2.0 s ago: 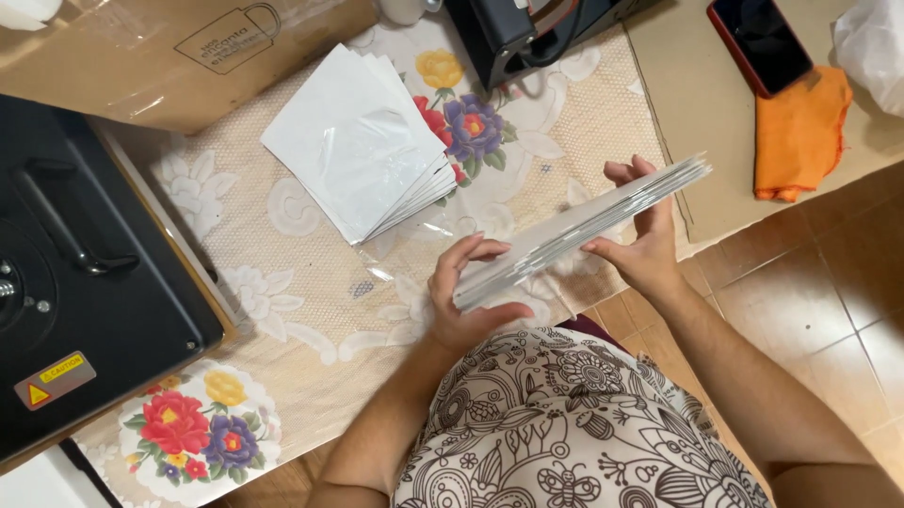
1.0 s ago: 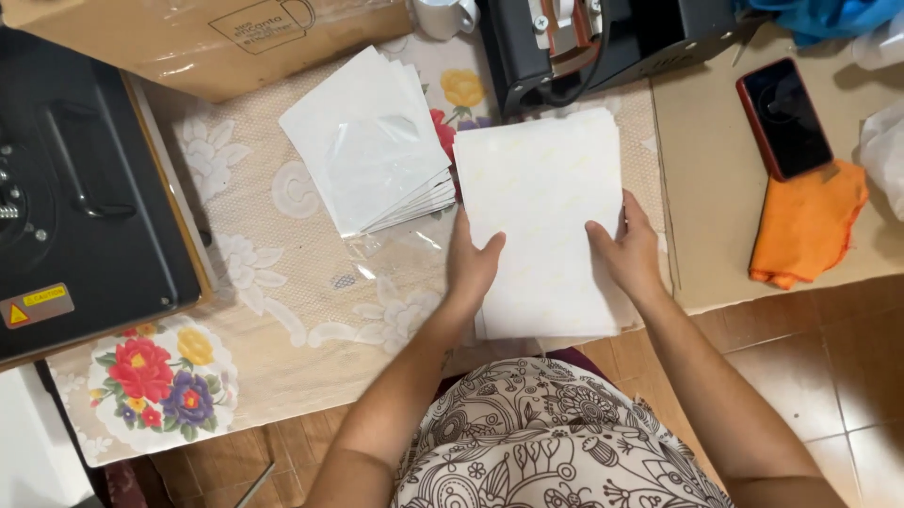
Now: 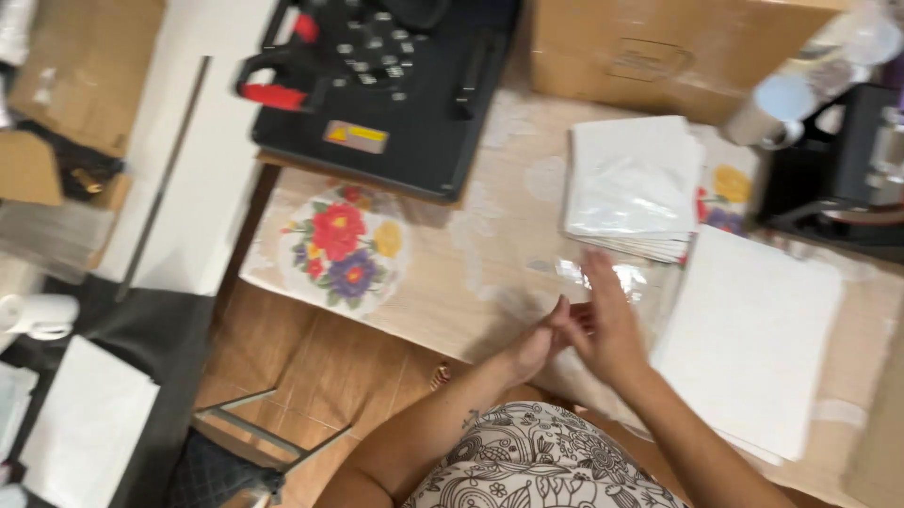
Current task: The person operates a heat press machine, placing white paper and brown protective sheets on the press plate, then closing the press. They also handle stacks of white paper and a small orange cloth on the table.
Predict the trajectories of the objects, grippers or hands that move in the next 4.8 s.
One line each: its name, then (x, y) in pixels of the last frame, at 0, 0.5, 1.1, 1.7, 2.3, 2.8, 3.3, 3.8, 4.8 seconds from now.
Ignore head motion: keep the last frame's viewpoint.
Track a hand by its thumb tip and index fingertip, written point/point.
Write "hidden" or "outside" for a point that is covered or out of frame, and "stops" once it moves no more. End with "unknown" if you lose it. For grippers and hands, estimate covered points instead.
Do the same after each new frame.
black swing-away heat press: (381, 71) (381, 71) (381, 71) (399, 61) (405, 72) (405, 70) (403, 69) (398, 70) (394, 66)
left hand: (557, 299)/(591, 334) (234, 241)/(320, 219) (201, 210)/(256, 196) (277, 44)/(260, 21) (308, 11)/outside (303, 2)/outside (306, 5)/outside (296, 4)/outside (298, 5)/outside
right hand: (553, 315)/(583, 264) (248, 405)/(221, 312) (257, 132)/(232, 67) (264, 74)/(253, 34) (284, 76)/(261, 30) (283, 72)/(264, 33) (278, 67)/(260, 30) (308, 96)/(274, 41) (293, 82)/(270, 30)

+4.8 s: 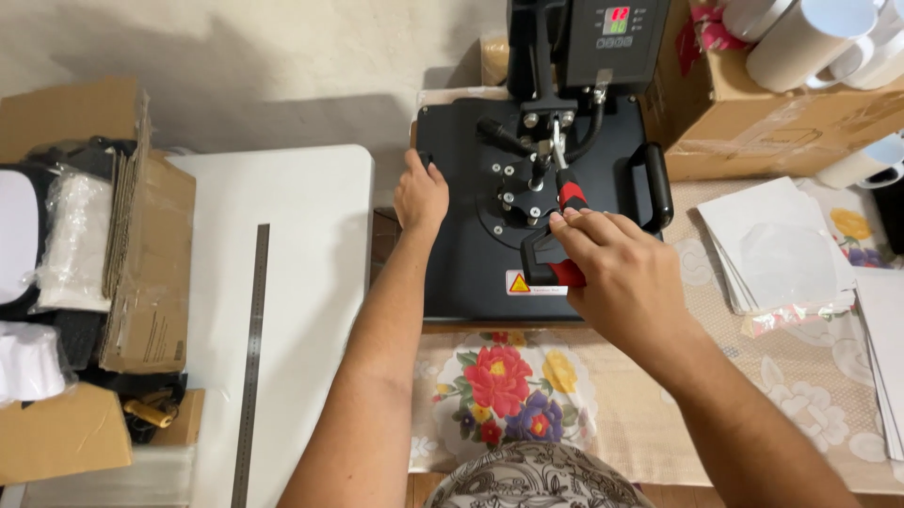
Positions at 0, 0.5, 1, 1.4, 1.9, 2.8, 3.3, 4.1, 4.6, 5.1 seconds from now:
black swing-away heat press: (534, 200) (543, 197) (544, 204) (535, 204) (486, 195) (415, 115) (405, 136) stops
brown protective sheet: (501, 326) (501, 326) (501, 326) (501, 326) (501, 326) (501, 326) (501, 326) (539, 236) (557, 357) (545, 397)
left hand: (430, 168)/(416, 159) (428, 158)/(420, 161) (429, 162)/(418, 157) (428, 161)/(406, 138) (388, 121)/(352, 91) (354, 325)/(346, 314) (418, 259)/(406, 268) (407, 235)/(406, 239) (377, 408)/(378, 404) (426, 357)/(425, 357)

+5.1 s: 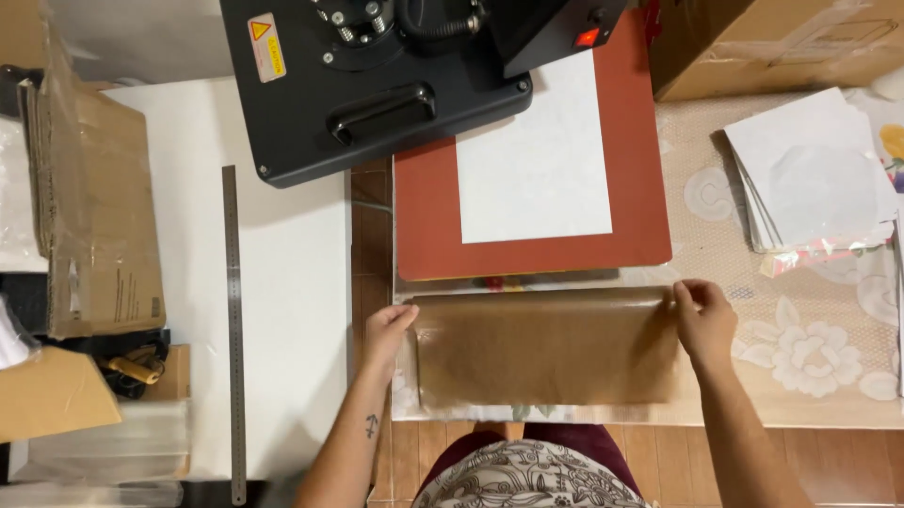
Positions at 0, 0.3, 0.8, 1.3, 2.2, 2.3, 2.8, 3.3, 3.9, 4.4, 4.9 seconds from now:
brown protective sheet: (544, 346) (516, 331) stops
white paper sheet: (534, 155) (534, 155) (534, 155) (450, 193) (404, 264) (389, 354) outside outside outside stops
left hand: (416, 308)/(416, 308) (391, 291)/(389, 288) (371, 253)/(378, 252) (376, 258)/(387, 264) (337, 349)/(337, 347) (313, 443)/(312, 438) outside outside outside (639, 341)/(639, 313) (873, 296)/(846, 291)
right hand: (681, 288)/(679, 288) (683, 138)/(661, 145) (624, 67)/(591, 99) (563, 124)/(533, 146) (549, 247)/(526, 263) (525, 281)/(508, 300) (367, 496)/(371, 476) outside outside/(350, 483) (758, 317)/(757, 303) outside

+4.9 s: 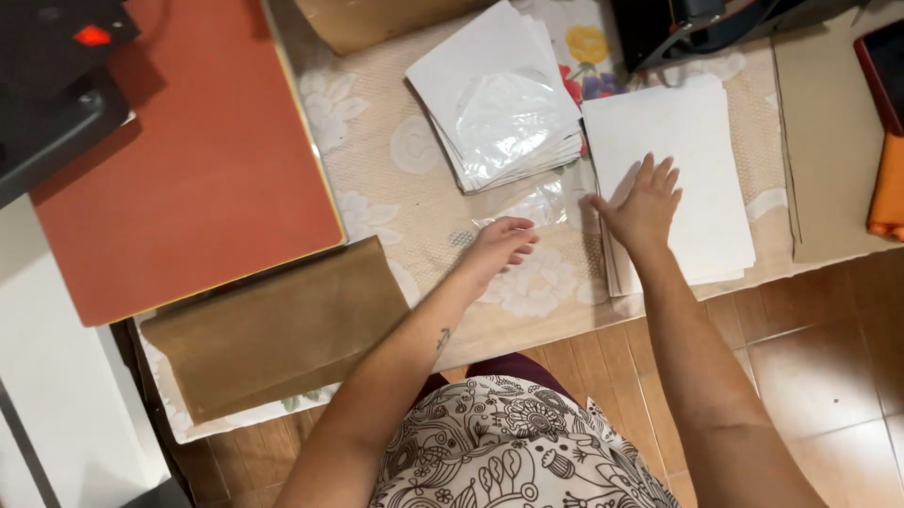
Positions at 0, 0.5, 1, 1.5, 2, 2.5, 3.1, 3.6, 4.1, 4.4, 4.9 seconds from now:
brown protective sheet: (275, 332) (275, 332) (275, 332) (275, 332) (275, 332) (275, 332) (290, 326) (255, 337) (253, 278) (258, 283) (281, 287)
white paper sheet: (667, 183) (673, 201) (635, 231) (222, 290) (70, 218) outside stops
left hand: (530, 232)/(528, 225) (615, 216)/(596, 220) (594, 231)/(589, 223) (192, 292)/(200, 281) (132, 288)/(140, 273) (105, 277)/(105, 282) (200, 401)/(202, 374) (137, 389)/(147, 380) (39, 330)/(15, 331) (175, 351)/(133, 327) (190, 337)/(188, 331)
right hand: (590, 199)/(651, 157) (605, 260)/(626, 208) (592, 290)/(641, 249) (355, 268)/(358, 241) (242, 185)/(256, 164) (292, 218)/(306, 191) (393, 298)/(412, 274) (387, 299)/(364, 276) (345, 206)/(367, 176) (369, 282)/(390, 242) (389, 280)/(406, 255)

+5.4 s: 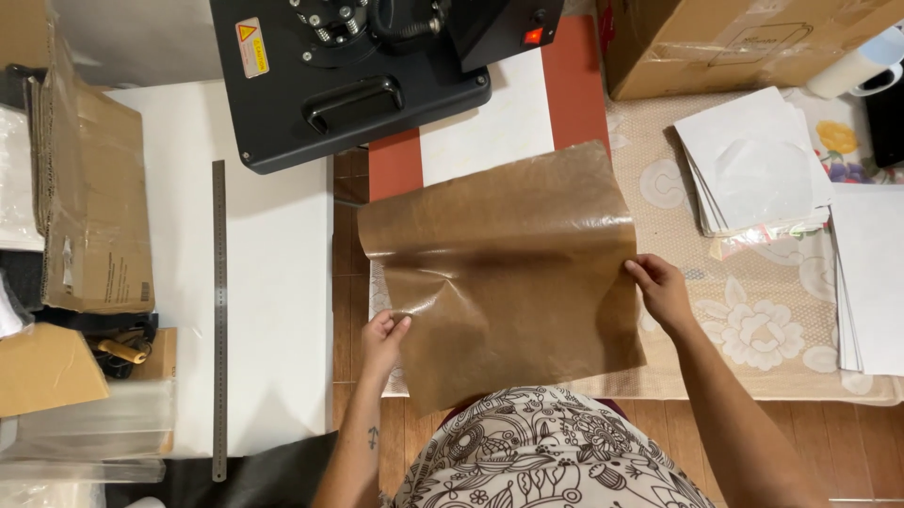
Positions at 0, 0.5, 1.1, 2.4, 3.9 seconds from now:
black swing-away heat press: (346, 56) (346, 56) (346, 56) (346, 56) (478, 116)
brown protective sheet: (506, 275) (497, 197) (492, 182) (504, 253) (504, 253)
left hand: (409, 322)/(409, 313) (360, 240)/(358, 238) (376, 287)/(376, 285) (349, 154)/(315, 119) (622, 142)/(601, 104)
right hand: (627, 263)/(627, 261) (623, 167)/(632, 161) (625, 257)/(641, 238) (615, 239)/(649, 220) (594, 134)/(632, 72)

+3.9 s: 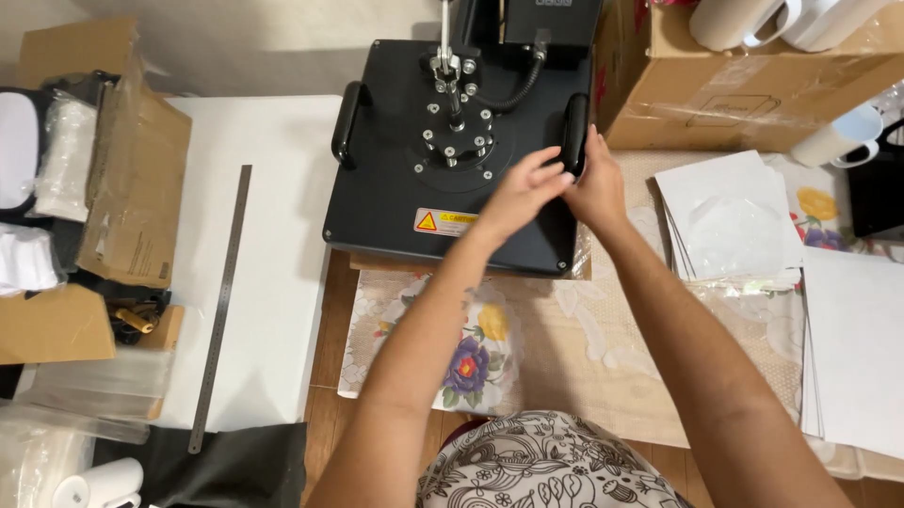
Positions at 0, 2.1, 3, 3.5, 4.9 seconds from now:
black swing-away heat press: (459, 148) (474, 155) stops
left hand: (568, 180)/(558, 147) (375, 131)/(352, 103) (381, 138)/(361, 109) (352, 215)/(324, 201) (679, 286)/(675, 274)
right hand: (556, 173)/(592, 122) (376, 25)/outside (427, 202)/(443, 213) (528, 335)/(563, 266) (794, 284)/(809, 283)

